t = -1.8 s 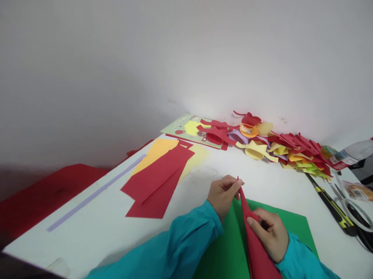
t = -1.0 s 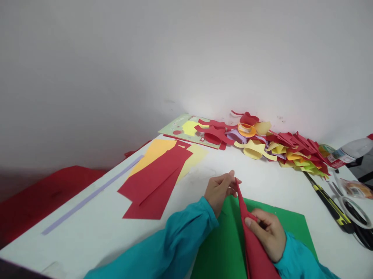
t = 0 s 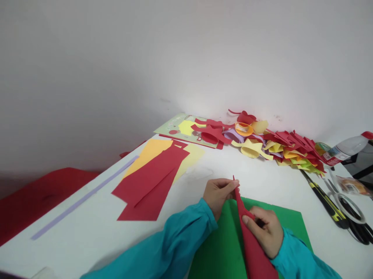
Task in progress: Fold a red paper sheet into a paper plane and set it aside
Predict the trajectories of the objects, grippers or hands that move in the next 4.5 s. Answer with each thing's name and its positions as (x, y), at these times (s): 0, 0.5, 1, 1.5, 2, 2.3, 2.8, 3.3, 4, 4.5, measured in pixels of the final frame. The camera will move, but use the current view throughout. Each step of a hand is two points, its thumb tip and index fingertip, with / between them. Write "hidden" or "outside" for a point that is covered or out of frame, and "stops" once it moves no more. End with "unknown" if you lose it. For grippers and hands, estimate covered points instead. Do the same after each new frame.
red folded paper plane: (249, 231) (262, 230) (260, 231) (255, 230) (252, 230) (252, 231) (249, 233) (250, 233) (252, 229) (249, 232)
left hand: (242, 180)/(239, 187) (246, 189)/(247, 188) (240, 179)/(243, 180) (237, 178)/(239, 179) (237, 181)/(239, 181) (237, 182)/(238, 182) (236, 183)/(238, 185) (236, 179)/(242, 183) (248, 186)/(245, 188) (246, 186)/(242, 194)
right hand: (243, 217)/(250, 231) (255, 209)/(253, 223) (255, 216)/(253, 230) (252, 219)/(250, 231) (250, 222)/(249, 234) (250, 223)/(248, 235) (248, 227)/(245, 239) (250, 225)/(246, 236) (245, 214)/(251, 227) (242, 218)/(248, 229)

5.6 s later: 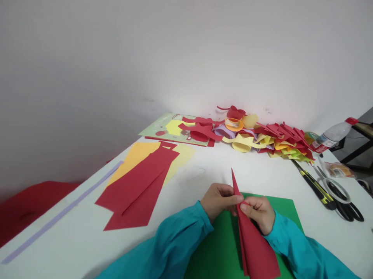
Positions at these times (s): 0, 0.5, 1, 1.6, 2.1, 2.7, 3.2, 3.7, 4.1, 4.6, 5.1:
red folded paper plane: (248, 227) (265, 224) (252, 221) (249, 210) (247, 208) (246, 214) (246, 214) (244, 213) stops
left hand: (246, 198)/(242, 201) (245, 199)/(248, 191) (244, 196)/(242, 197) (247, 202)/(244, 199) (249, 206)/(245, 203) (243, 196)/(240, 197) (242, 196)/(241, 197) (234, 183)/(234, 184) (230, 179)/(230, 180) (229, 178)/(230, 182) (226, 175)/(229, 178)
right hand: (240, 205)/(237, 217) (248, 200)/(246, 212) (247, 199)/(248, 205) (246, 207)/(249, 217) (246, 207)/(250, 218) (246, 210)/(251, 223) (246, 213)/(251, 227) (244, 213)/(250, 226) stops

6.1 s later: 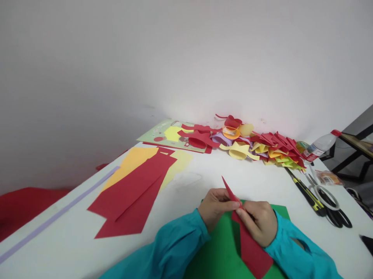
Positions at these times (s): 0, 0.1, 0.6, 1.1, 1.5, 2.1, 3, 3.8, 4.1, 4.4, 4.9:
red folded paper plane: (242, 221) (242, 218) (242, 220) (242, 216) (241, 215) (237, 207) (228, 196) (227, 191) stops
left hand: (242, 206)/(239, 203) (241, 203)/(238, 202) (242, 210)/(239, 209) (242, 206)/(238, 205) (245, 212)/(241, 211) (242, 209)/(239, 203) (233, 198)/(231, 194) (229, 190)/(225, 185) stops
right hand: (238, 211)/(245, 224) (236, 214)/(246, 226) (236, 218)/(247, 229) (236, 215)/(245, 228) (237, 214)/(247, 229) (237, 212)/(242, 223) (240, 208)/(241, 220) (243, 203)/(240, 208) (244, 201)/(242, 204) (245, 200)/(244, 199) (249, 199)/(248, 195)

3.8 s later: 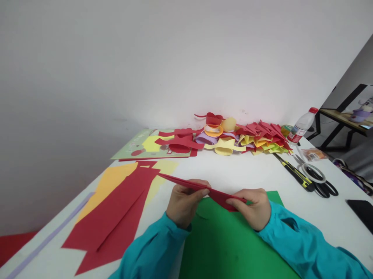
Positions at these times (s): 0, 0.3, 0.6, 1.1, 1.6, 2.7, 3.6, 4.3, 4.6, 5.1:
red folded paper plane: (210, 192) (209, 192) (209, 192) (207, 190) (206, 189) (212, 191) (222, 202) (225, 213) (225, 212) (222, 210)
left hand: (210, 191)/(206, 186) (210, 191)/(206, 186) (209, 191)/(205, 186) (209, 190)/(204, 185) (206, 189)/(201, 183) (214, 192)/(211, 187) (224, 201)/(225, 203) (226, 202)/(222, 210) (227, 205)/(223, 211) (224, 201)/(219, 207)
right hand: (227, 200)/(226, 205) (228, 198)/(227, 200) (229, 196)/(229, 196) (231, 195)/(232, 191) (235, 192)/(237, 188) (228, 196)/(227, 194) (228, 204)/(228, 209) (229, 207)/(231, 218) stops

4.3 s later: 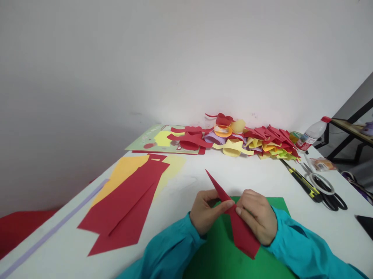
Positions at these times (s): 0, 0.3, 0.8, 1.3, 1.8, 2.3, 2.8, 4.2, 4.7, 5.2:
red folded paper plane: (234, 213) (234, 212) (231, 210) (226, 205) (219, 194) (213, 189) (213, 189) (236, 218) (236, 227) (234, 226)
left hand: (236, 202)/(231, 210) (237, 206)/(231, 211) (234, 201)/(228, 207) (231, 197)/(225, 203) (227, 196)/(225, 195) (218, 187)/(214, 184) (217, 187)/(212, 183) (234, 198)/(233, 203) (233, 197)/(230, 205) (222, 181)/(223, 187)
right hand: (238, 207)/(240, 219) (238, 208)/(239, 220) (235, 208)/(239, 217) (232, 211)/(239, 216) (236, 203)/(241, 210) (236, 203)/(246, 210) (240, 199)/(243, 205) (231, 206)/(244, 218) (228, 212)/(242, 225) (227, 211)/(240, 223)

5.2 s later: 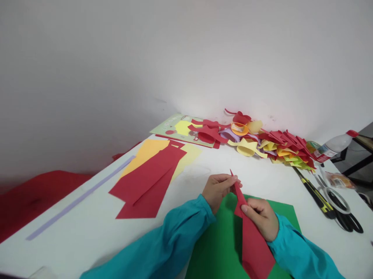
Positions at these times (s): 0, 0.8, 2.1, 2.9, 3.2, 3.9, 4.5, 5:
red folded paper plane: (247, 222) (248, 219) (256, 228) (264, 227) (259, 224) (253, 212) stops
left hand: (240, 177)/(239, 183) (243, 182)/(241, 183) (251, 226)/(251, 225) (263, 261)/(260, 246) (252, 242)/(249, 241) (248, 221)/(248, 225) (248, 217)/(247, 222) (248, 216)/(244, 220)
right hand: (241, 206)/(251, 220) (243, 201)/(247, 214) (277, 214)/(273, 214) (266, 219)/(263, 207) (268, 219)/(259, 220) (256, 227)/(252, 227) (251, 221)/(255, 221) (252, 221)/(255, 222)

